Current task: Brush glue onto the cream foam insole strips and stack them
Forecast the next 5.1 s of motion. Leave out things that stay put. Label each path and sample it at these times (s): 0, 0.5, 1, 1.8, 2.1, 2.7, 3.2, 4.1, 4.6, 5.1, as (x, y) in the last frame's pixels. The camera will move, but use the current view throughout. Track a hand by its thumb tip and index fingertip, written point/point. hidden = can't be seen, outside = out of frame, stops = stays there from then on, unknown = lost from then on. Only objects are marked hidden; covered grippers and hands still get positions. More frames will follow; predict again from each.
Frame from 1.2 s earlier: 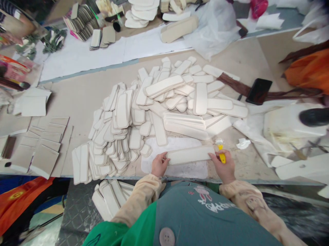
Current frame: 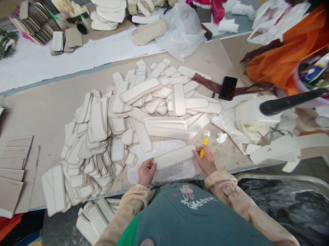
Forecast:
yellow glue brush: (204, 146) (182, 156) (206, 150) (190, 155) (191, 151) (200, 158) (199, 164) (178, 167) (168, 168) (170, 175)
cream foam insole strip: (175, 157) (175, 157) (176, 157) (172, 165) (175, 165) (173, 168) (169, 179) (103, 226) (68, 245) hidden
left hand: (155, 164)/(153, 160) (155, 163)/(153, 159) (154, 164)/(153, 160) (165, 162)/(159, 151) (166, 159)/(163, 150) (150, 156)/(147, 150) (143, 171)/(140, 166) (95, 231)/(94, 221) (85, 232)/(84, 225) (154, 182)/(145, 166)
right hand: (194, 151)/(198, 150) (182, 167)/(180, 167) (200, 162)/(200, 158) (180, 167)/(186, 158) (182, 166)/(189, 154) (192, 173)/(198, 160) (193, 180)/(196, 166) unknown

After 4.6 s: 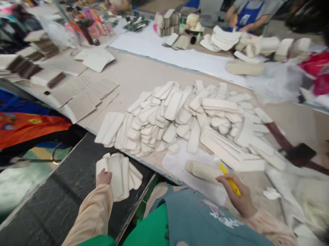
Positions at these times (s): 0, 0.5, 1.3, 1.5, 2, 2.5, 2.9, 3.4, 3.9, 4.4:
yellow glue brush: (229, 179) (226, 186) (232, 184) (251, 193) (232, 188) (230, 187) (260, 200) (236, 190) (219, 182) (222, 179)
left hand: (116, 171)/(116, 166) (192, 179)/(192, 161) (199, 176)/(200, 162) (199, 176)/(200, 162) (200, 177)/(201, 162) (200, 176)/(201, 162) (199, 176)/(201, 163) (200, 177)/(201, 163) stops
right hand: (223, 182)/(222, 180) (227, 190)/(224, 192) (233, 185)/(230, 188) (251, 193)/(247, 195) (234, 190)/(229, 193) (231, 190)/(228, 194) (260, 200)/(255, 203) (231, 193)/(230, 195) (220, 185)/(217, 187) (223, 179)/(219, 183)

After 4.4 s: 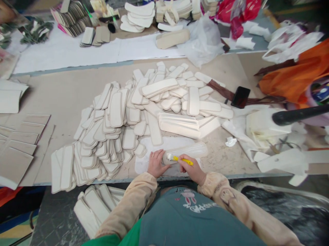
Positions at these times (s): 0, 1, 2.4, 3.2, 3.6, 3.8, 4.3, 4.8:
yellow glue brush: (180, 159) (242, 160) (254, 157) (237, 159) (233, 161) (232, 160) (241, 138) (233, 155)
cream foam insole strip: hidden hidden hidden hidden hidden (181, 129) (195, 134) (200, 159)
left hand: (170, 166)/(165, 152) (173, 130)/(175, 126) (173, 128)/(174, 129) (172, 130)/(173, 129) (172, 132)/(174, 129) (172, 132)/(172, 132) (180, 139)/(181, 140) (181, 175)/(178, 173)
right hand: (180, 160)/(180, 164) (239, 165)/(238, 163) (251, 161)/(247, 158) (233, 165)/(232, 161) (229, 166)/(228, 162) (228, 165)/(226, 162) (225, 150)/(233, 145) (224, 161)/(232, 159)

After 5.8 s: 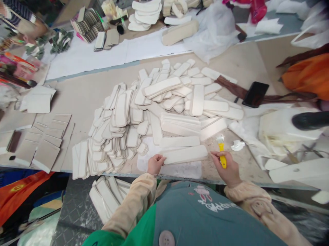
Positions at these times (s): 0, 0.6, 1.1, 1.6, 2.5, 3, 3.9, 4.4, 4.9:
yellow glue brush: (222, 152) (213, 148) (213, 149) (212, 148) (210, 149) (209, 149) (213, 145) stops
left hand: (165, 157)/(164, 160) (165, 157)/(163, 159) (166, 157)/(163, 159) (165, 157)/(163, 158) (164, 158)/(162, 153) stops
right hand: (213, 157)/(218, 156) (204, 160)/(209, 156) (205, 161)/(208, 157) (205, 159)/(208, 156) (205, 160)/(205, 158) (205, 159)/(205, 157) (204, 153)/(209, 151) stops

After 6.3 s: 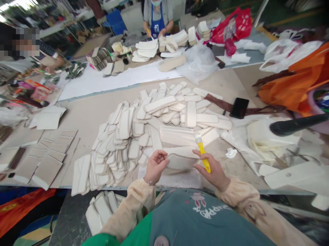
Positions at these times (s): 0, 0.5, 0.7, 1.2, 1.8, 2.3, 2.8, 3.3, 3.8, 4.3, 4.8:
yellow glue brush: (203, 152) (194, 139) (195, 139) (195, 148) (195, 154) (193, 154) (179, 148) (205, 151) (199, 166) (209, 171) (177, 172)
cream foam insole strip: (182, 161) (182, 153) (182, 153) (172, 149) (167, 151) (166, 151) (154, 145) (124, 122) stops
left hand: (169, 160)/(165, 155) (176, 143)/(178, 138) (177, 143)/(178, 139) (151, 133)/(152, 130) (142, 138)/(143, 135) (160, 147)/(157, 143) (147, 141)/(146, 136) (123, 119)/(120, 117) (166, 171)/(163, 156) (168, 177)/(164, 161) (168, 177)/(164, 162)
right hand: (196, 166)/(200, 161) (183, 146)/(193, 141) (183, 145)/(193, 140) (187, 159)/(195, 151) (187, 162)/(194, 158) (186, 162)/(193, 158) (174, 154)/(178, 152) (201, 156)/(202, 154) (201, 168)/(198, 167) (212, 174)/(207, 172) (178, 176)/(175, 173)

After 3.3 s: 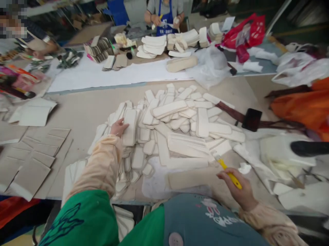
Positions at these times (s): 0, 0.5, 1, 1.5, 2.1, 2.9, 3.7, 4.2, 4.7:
yellow glue brush: (227, 171) (219, 188) (231, 194) (194, 193) (207, 185) (192, 191) (208, 190) (203, 184) (230, 186)
left hand: (129, 124)/(126, 121) (178, 187)/(173, 169) (179, 193)/(174, 174) (178, 193)/(174, 176) (177, 191)/(174, 175) stops
right hand: (222, 176)/(223, 173) (223, 191)/(218, 188) (236, 199)/(228, 194) (196, 198)/(192, 194) (208, 187)/(205, 184) (194, 195)/(189, 192) (210, 195)/(205, 190) (204, 189)/(200, 184) (229, 191)/(225, 185)

